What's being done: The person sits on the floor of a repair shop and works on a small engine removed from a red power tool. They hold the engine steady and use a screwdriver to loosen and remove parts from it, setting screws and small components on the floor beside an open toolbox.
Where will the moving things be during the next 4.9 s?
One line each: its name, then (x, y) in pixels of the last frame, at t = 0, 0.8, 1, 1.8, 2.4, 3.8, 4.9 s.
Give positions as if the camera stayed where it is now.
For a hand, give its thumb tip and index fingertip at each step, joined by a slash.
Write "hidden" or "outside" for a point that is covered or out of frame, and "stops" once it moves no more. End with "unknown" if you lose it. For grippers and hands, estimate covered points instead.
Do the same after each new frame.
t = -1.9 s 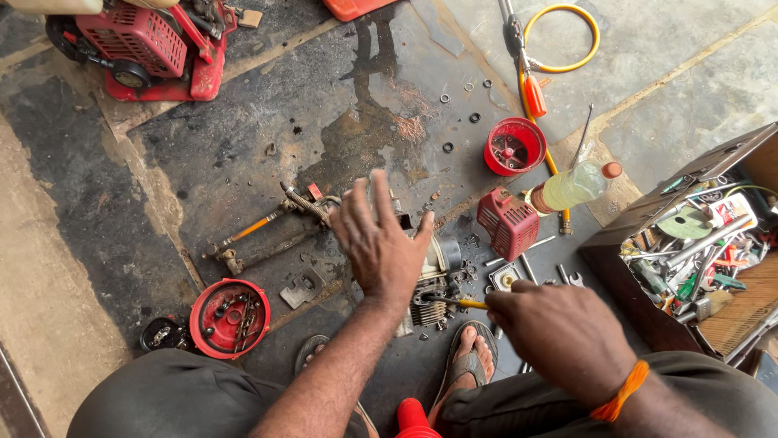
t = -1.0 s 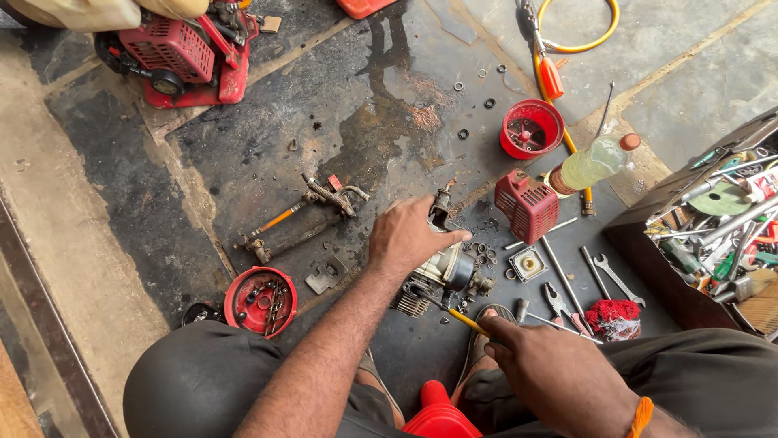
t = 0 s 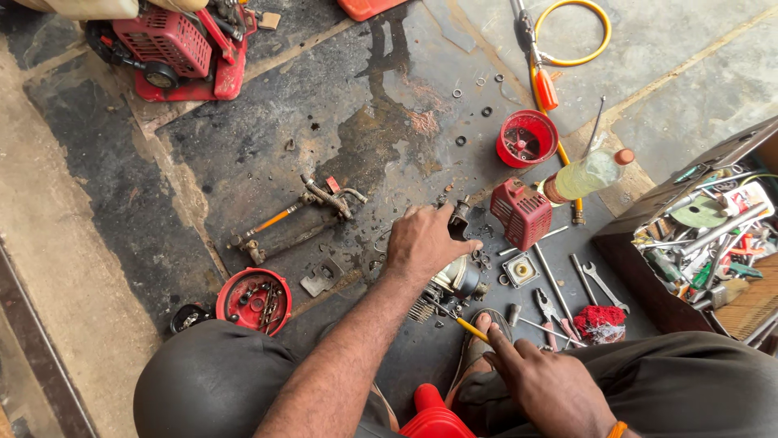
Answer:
small metal engine block: (444, 269) (436, 269) (436, 267) (431, 268) (425, 265) stops
screwdriver with yellow sleeve and green handle: (483, 337) (465, 343) (465, 343) (519, 338) (483, 260) (473, 254) (474, 256)
left hand: (478, 248)/(445, 217) (470, 241)/(435, 210) (471, 240)/(434, 213) (470, 239)/(435, 202) (466, 238)/(434, 199) (389, 226)/(382, 251) (387, 229)/(389, 239)
right hand: (502, 371)/(489, 322) (477, 366)/(478, 333) (475, 365)/(470, 358) (525, 362)/(531, 343) (473, 254)/(465, 262) (462, 249)/(453, 263) (462, 249)/(454, 262)

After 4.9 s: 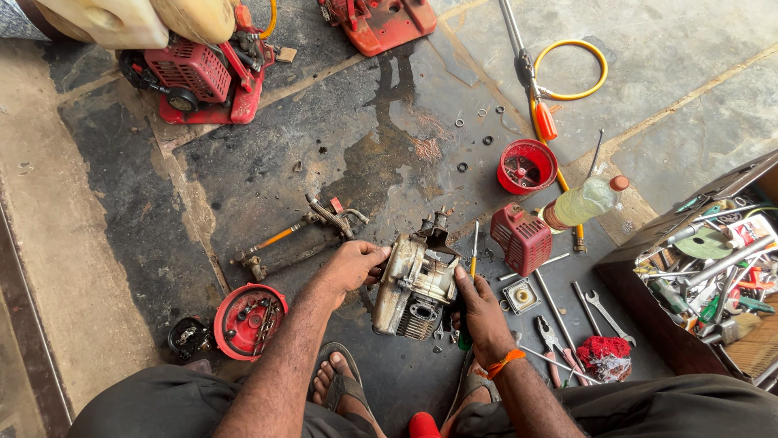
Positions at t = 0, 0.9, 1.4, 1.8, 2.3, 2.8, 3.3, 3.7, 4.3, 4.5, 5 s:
small metal engine block: (416, 283) (431, 294) (435, 291) (434, 289) (410, 279) (406, 275) (405, 273) (403, 274) (406, 274) stops
screwdriver with yellow sleeve and green handle: (472, 276) (498, 305) (510, 333) (513, 295) (469, 272) (464, 282) (473, 344) (444, 348) (425, 328) (430, 333) (434, 333)
left hand: (386, 248)/(388, 258) (467, 280)/(443, 238) (465, 263)/(446, 245) (461, 273)/(421, 220) (427, 259)/(392, 230) (429, 262)/(395, 221) (427, 263)/(399, 221) (419, 261)/(394, 223) stops
right hand: (459, 268)/(452, 283) (493, 303)/(484, 307) (509, 360)/(507, 338) (500, 300)/(491, 299) (458, 274)/(450, 271) (452, 284)/(450, 283) (477, 366)/(482, 349) (454, 374)/(444, 335) (431, 352)/(430, 335) (437, 353)/(432, 328) (472, 373)/(436, 322)

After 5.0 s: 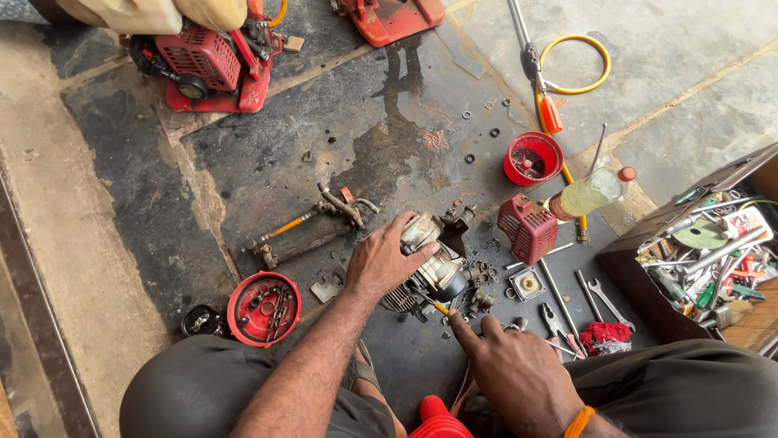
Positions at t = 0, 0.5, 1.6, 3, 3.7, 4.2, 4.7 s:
screwdriver with yellow sleeve and green handle: (451, 316) (449, 331) (458, 335) (455, 333) (452, 346) (489, 330) (453, 315)
left hand: (436, 247)/(409, 211) (440, 257)/(411, 214) (450, 257)/(421, 209) (444, 254)/(413, 210) stops
right hand: (489, 354)/(453, 306) (454, 339)/(451, 339) (481, 328)/(486, 318) (462, 362)/(469, 347) (458, 361)/(450, 358) (497, 351)/(497, 332) (468, 340)/(471, 319)

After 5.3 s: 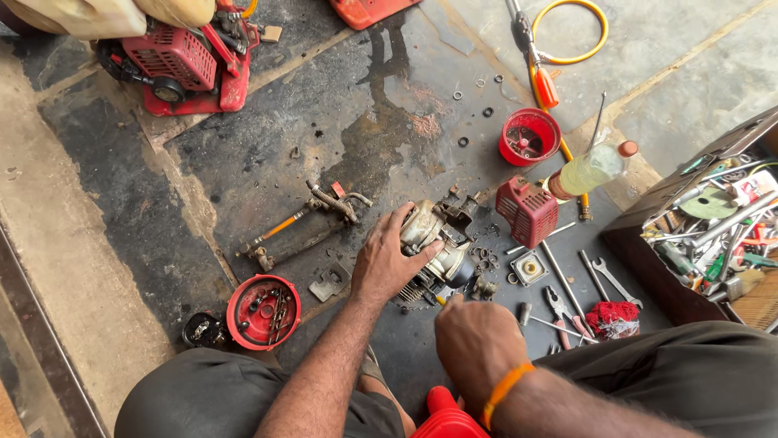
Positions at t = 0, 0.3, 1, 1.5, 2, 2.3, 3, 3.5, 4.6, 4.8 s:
screwdriver with yellow sleeve and green handle: (447, 305) (459, 309) (457, 312) (461, 307) (457, 294) (475, 297) (474, 251) (449, 236) (474, 281) (471, 273)
left hand: (442, 246)/(409, 203) (437, 245)/(405, 202) (440, 248)/(408, 206) (438, 245)/(406, 202) (439, 245)/(407, 202) (436, 244)/(403, 200) (437, 239)/(411, 205) (422, 230)/(408, 204) (422, 226)/(410, 201) (417, 226)/(406, 203)
right hand: (457, 335)/(466, 326) (468, 323)/(465, 320) (457, 323)/(454, 312) (467, 323)/(465, 318) (469, 307)/(475, 305) (480, 305)/(469, 302) (457, 268)/(496, 253) (438, 256)/(440, 235) (469, 290)/(469, 274) (463, 281)/(486, 267)

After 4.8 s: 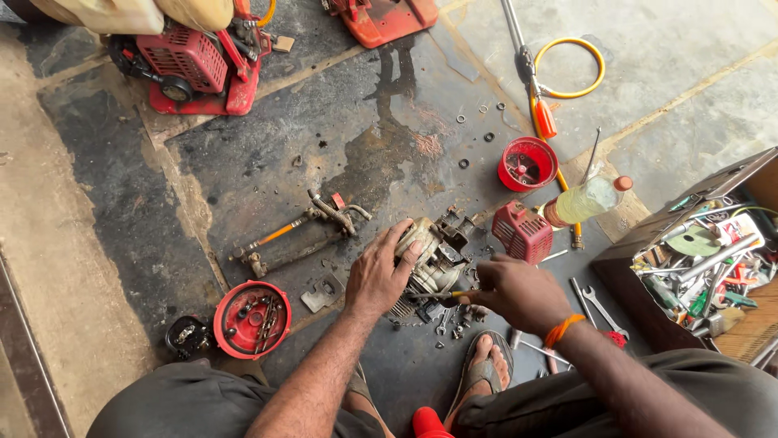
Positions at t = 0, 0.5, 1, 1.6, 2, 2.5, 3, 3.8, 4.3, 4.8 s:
screwdriver with yellow sleeve and green handle: (468, 293) (465, 316) (453, 334) (467, 332) (469, 333) (463, 337) (448, 338) (461, 356) (462, 358) (453, 336)
left hand: (418, 242)/(407, 219) (420, 244)/(409, 219) (421, 243)/(409, 218) (424, 243)/(411, 218) (423, 242)/(410, 219) (422, 243)/(408, 219) (421, 243)/(408, 218) (422, 242)/(409, 222) (441, 252)/(415, 214) (441, 250)/(417, 213)
right hand: (461, 301)/(484, 288) (456, 323)/(475, 322) (448, 333)/(465, 341) (451, 329)/(469, 338) (453, 330)/(473, 341) (445, 328)/(452, 345) (437, 336)/(455, 345) (465, 382)/(470, 360) (469, 385)/(464, 351) (461, 367)/(454, 334)

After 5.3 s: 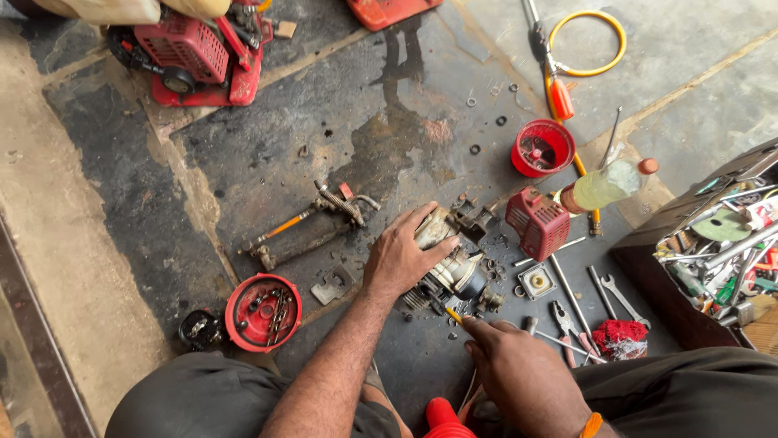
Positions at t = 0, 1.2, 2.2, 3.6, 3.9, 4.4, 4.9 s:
screwdriver with yellow sleeve and green handle: (463, 322) (472, 332) (472, 317) (479, 290) (490, 276) (455, 322) (507, 321)
right hand: (468, 352)/(461, 320) (477, 349)/(471, 325) (481, 337)/(485, 323) (473, 293)/(499, 291) (473, 287)/(506, 283) (448, 334)/(471, 326) (531, 350)/(513, 318)

